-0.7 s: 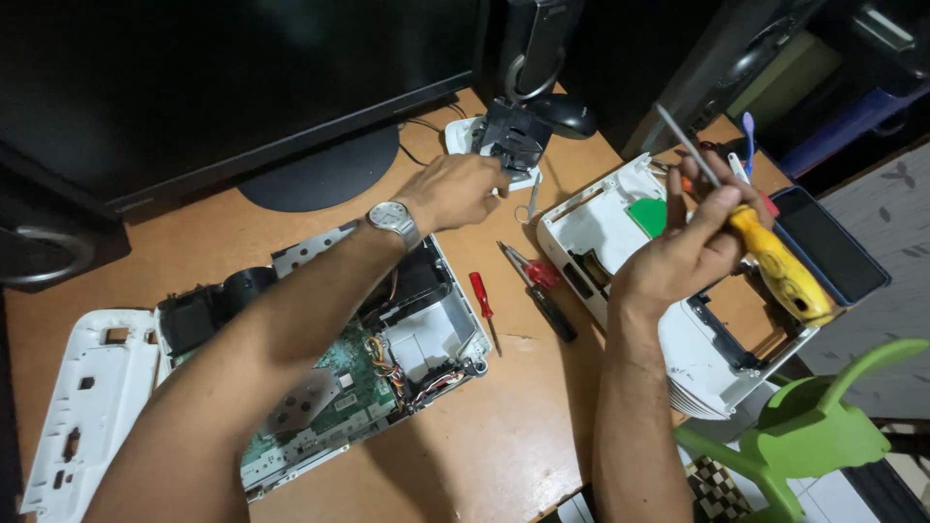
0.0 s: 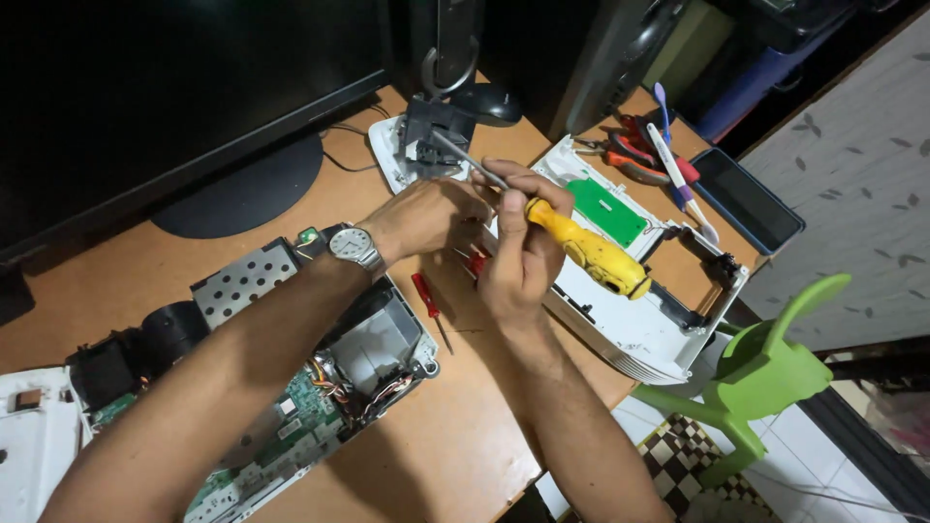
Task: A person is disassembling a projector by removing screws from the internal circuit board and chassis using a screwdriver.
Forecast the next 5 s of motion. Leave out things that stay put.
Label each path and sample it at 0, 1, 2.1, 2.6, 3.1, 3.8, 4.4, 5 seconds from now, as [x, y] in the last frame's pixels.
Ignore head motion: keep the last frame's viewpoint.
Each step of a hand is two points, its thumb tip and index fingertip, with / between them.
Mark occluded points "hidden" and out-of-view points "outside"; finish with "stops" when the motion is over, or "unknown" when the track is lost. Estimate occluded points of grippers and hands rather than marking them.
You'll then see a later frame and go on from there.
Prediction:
yellow-handled screwdriver: [555, 224] [633, 195] [253, 233] [259, 233] [225, 235] [100, 236] [126, 235] [132, 230]
white Epson projector top cover: [628, 276] [628, 276] [666, 236] [686, 234] [672, 245] [696, 218] [643, 248] [615, 255]
left hand: [484, 230]/[478, 230] [499, 246]/[499, 270] [223, 324]/[253, 342] [228, 324]/[259, 341] [204, 328]/[240, 349] [124, 337]/[154, 347] [141, 344]/[178, 352] [137, 345]/[187, 345]
right hand: [517, 196]/[516, 186] [539, 214]/[527, 220] [689, 333]/[713, 310] [710, 332]/[731, 322] [689, 351]/[708, 339] [726, 327]/[754, 338] [639, 344]/[648, 336] [605, 351]/[612, 341]

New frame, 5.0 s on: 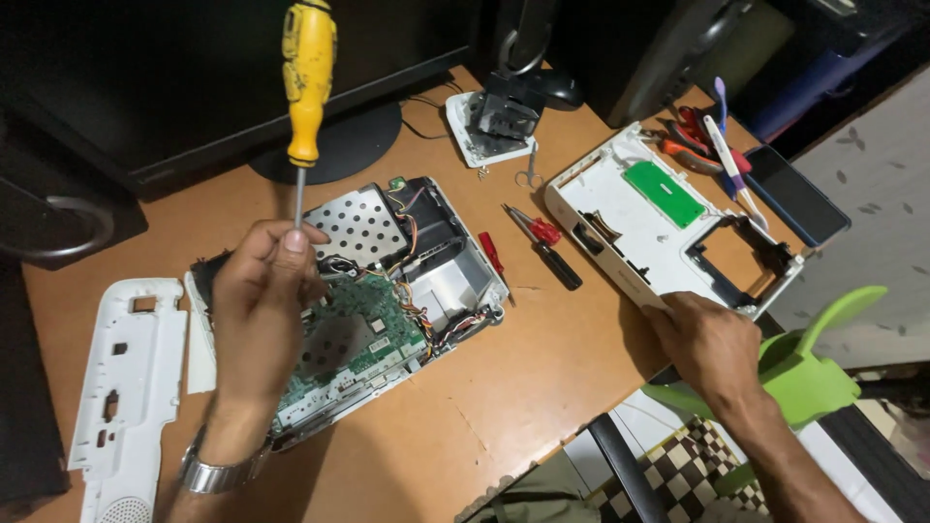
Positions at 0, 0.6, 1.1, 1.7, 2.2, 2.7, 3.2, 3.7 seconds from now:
yellow-handled screwdriver: [304, 134] [373, 145] [380, 159] [371, 159] [356, 155] [350, 152] [365, 162] [498, 293]
left hand: [295, 231]/[326, 241] [319, 246]/[333, 245] [306, 247]/[318, 241] [299, 245]/[310, 245] [292, 240]/[303, 244] [291, 237]/[301, 239] [306, 242]/[305, 235] [373, 316]/[403, 297]
right hand: [655, 315]/[661, 307] [554, 284]/[551, 271] [881, 162]/[893, 171] [489, 166]/[483, 148] [488, 158]/[479, 146] [500, 151]/[482, 142] [530, 132]/[529, 131] [529, 290]/[514, 276]

